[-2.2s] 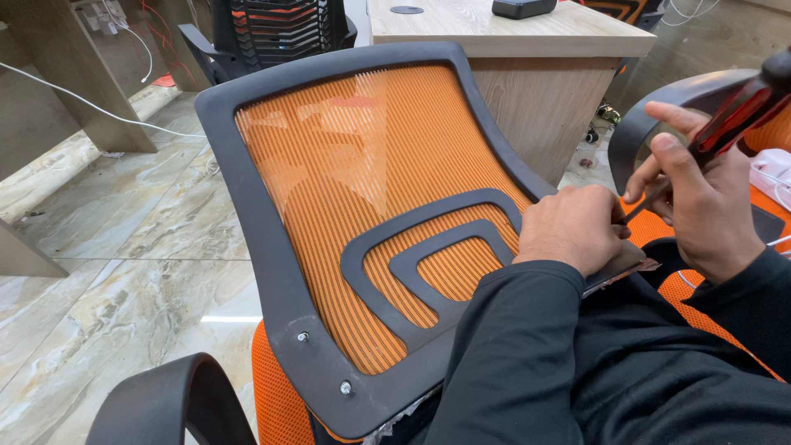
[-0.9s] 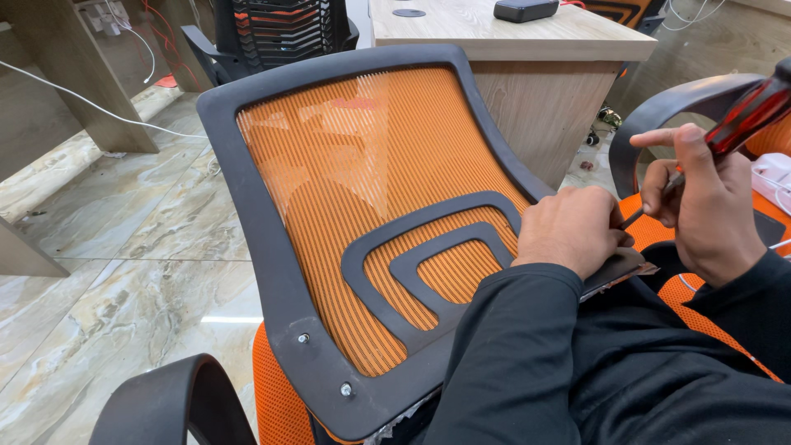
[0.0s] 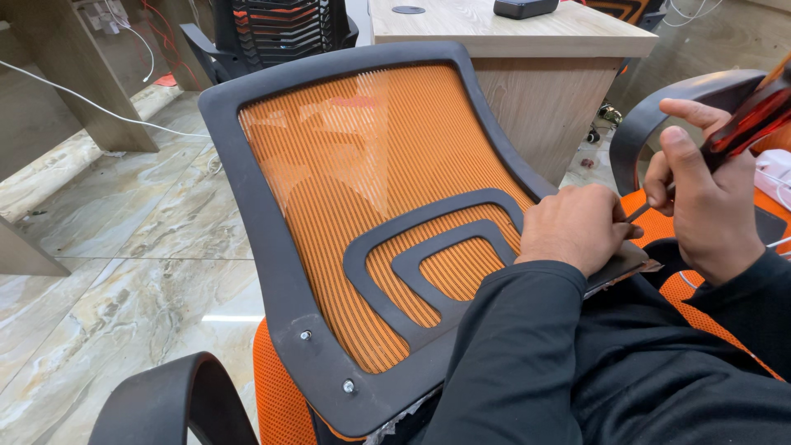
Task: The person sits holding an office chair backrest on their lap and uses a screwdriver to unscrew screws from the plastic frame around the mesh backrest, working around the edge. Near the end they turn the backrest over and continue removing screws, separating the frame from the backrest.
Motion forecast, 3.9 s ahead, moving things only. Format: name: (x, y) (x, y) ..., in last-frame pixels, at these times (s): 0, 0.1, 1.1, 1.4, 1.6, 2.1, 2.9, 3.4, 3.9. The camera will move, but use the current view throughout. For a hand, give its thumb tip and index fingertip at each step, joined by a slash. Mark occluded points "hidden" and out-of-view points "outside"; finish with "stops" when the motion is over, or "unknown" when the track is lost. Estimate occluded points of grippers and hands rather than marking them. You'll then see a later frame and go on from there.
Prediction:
red and black screwdriver: (727, 142) (723, 136) (721, 134) (736, 128) (736, 127) (718, 127) (715, 132) (703, 127) (724, 144)
right hand: (671, 133)/(666, 113) (676, 137)/(667, 106) (671, 126)/(644, 131) (712, 106)/(673, 118) (709, 108)/(671, 122) (679, 121)/(646, 136) (673, 127)/(643, 140) (670, 132)/(643, 128) (660, 137)/(630, 146)

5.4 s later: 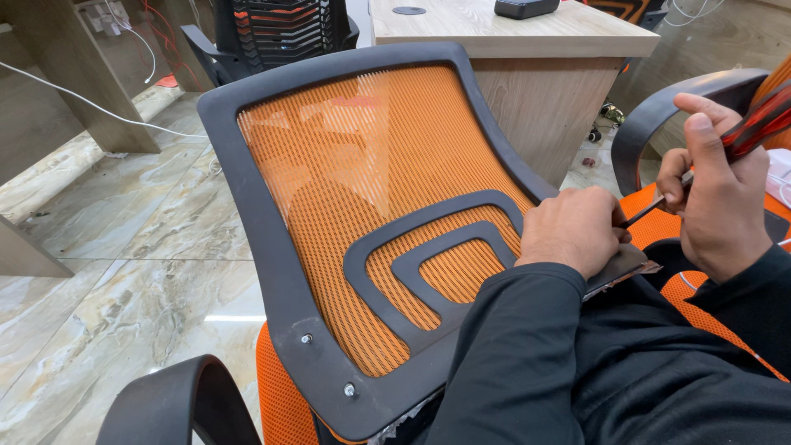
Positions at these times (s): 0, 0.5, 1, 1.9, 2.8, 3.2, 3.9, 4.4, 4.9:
red and black screwdriver: (734, 143) (723, 136) (703, 129) (726, 143) (710, 138) (706, 134) (701, 133) (713, 132) (704, 131)
right hand: (698, 117)/(677, 101) (684, 111)/(652, 114) (665, 129)/(639, 120) (684, 128)/(656, 120) (669, 140)/(636, 119) (678, 139)/(648, 111) (669, 134)/(646, 114) (684, 127)/(650, 107) (681, 133)/(641, 113)

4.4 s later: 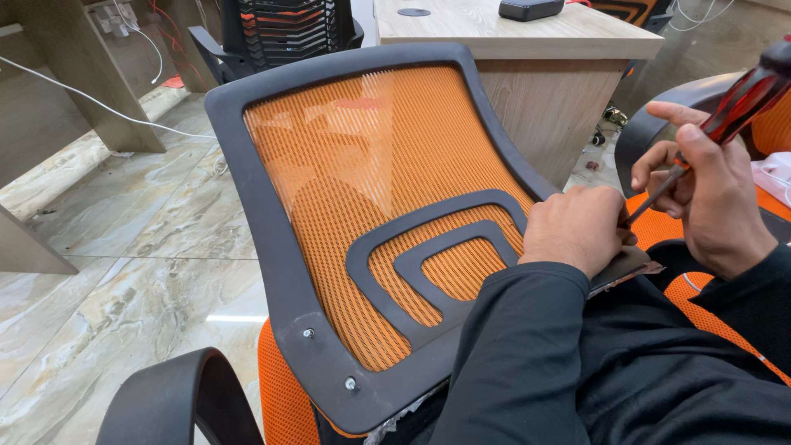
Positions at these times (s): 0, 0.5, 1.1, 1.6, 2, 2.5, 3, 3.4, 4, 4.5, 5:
red and black screwdriver: (716, 131) (707, 130) (689, 128) (694, 144) (713, 141) (734, 144) (742, 141) (736, 139) (729, 133) (719, 137) (722, 134)
right hand: (687, 127)/(653, 107) (684, 133)/(644, 112) (661, 136)/(632, 129) (650, 143)/(627, 140) (667, 131)/(624, 158) (710, 113)/(649, 144) (710, 113)/(651, 147) (704, 115)/(646, 149) (709, 119)/(654, 113) (679, 134)/(654, 123) (682, 125)/(657, 121)

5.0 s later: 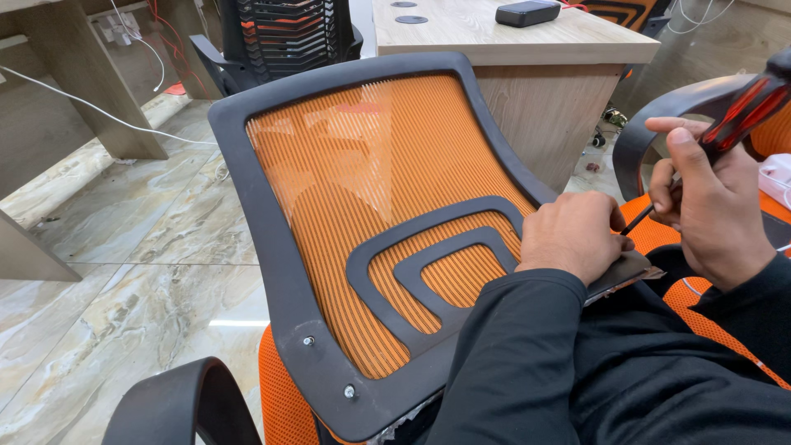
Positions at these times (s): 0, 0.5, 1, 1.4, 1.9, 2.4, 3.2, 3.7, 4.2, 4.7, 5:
red and black screwdriver: (717, 141) (713, 141) (712, 145) (707, 145) (699, 145) (689, 151) (711, 140) (705, 141) (696, 139) stops
right hand: (677, 132)/(653, 128) (683, 134)/(644, 126) (666, 143)/(638, 131) (671, 148)/(647, 119) (665, 150)/(643, 125) (644, 155)/(632, 131) (672, 137)/(655, 122) (669, 141)/(640, 131) (664, 151)/(633, 136) stops

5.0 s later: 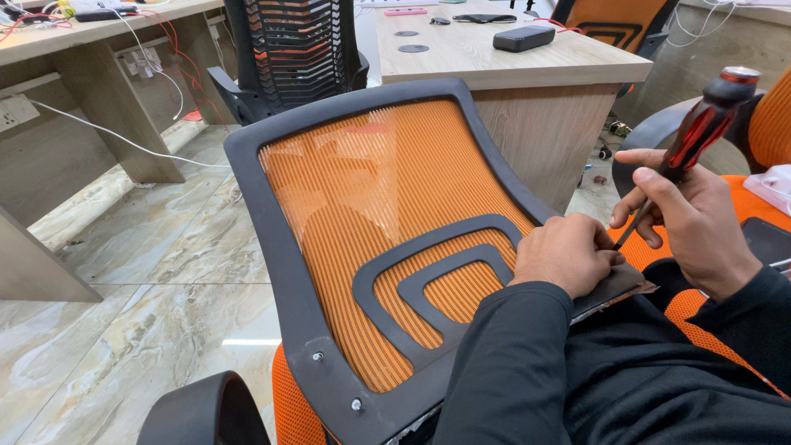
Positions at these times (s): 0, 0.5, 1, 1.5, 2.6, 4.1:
red and black screwdriver: (677, 161) (687, 168) (683, 181) (709, 166) (685, 161) (700, 163)
right hand: (645, 172)/(620, 161) (650, 173)/(622, 165) (634, 185)/(618, 157) (663, 162)/(651, 143) (651, 167)/(620, 158) (665, 168)/(638, 148)

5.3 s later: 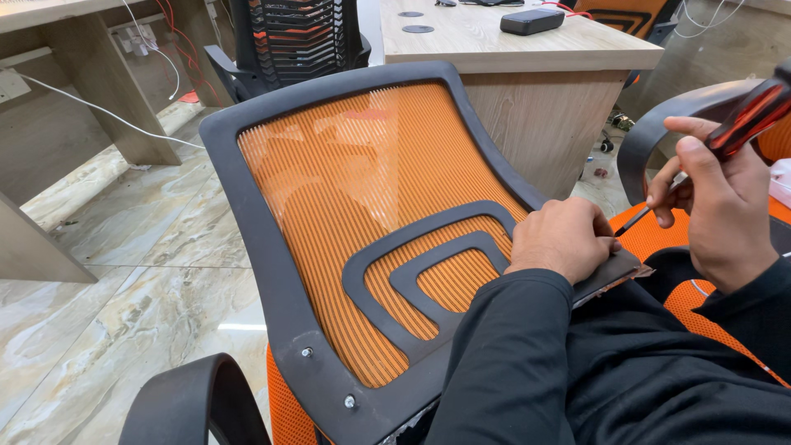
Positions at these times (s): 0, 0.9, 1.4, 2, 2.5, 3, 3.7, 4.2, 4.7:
red and black screwdriver: (721, 145) (694, 144) (695, 147) (723, 152) (709, 149) (697, 144) (693, 145) (692, 144) (681, 142)
right hand: (689, 140)/(670, 130) (656, 148)/(628, 155) (654, 152)/(624, 158) (690, 134)/(669, 134) (663, 144)/(650, 132) (667, 145)/(633, 149) (653, 150)/(626, 149) (664, 148)/(635, 133) (655, 147)/(621, 147)

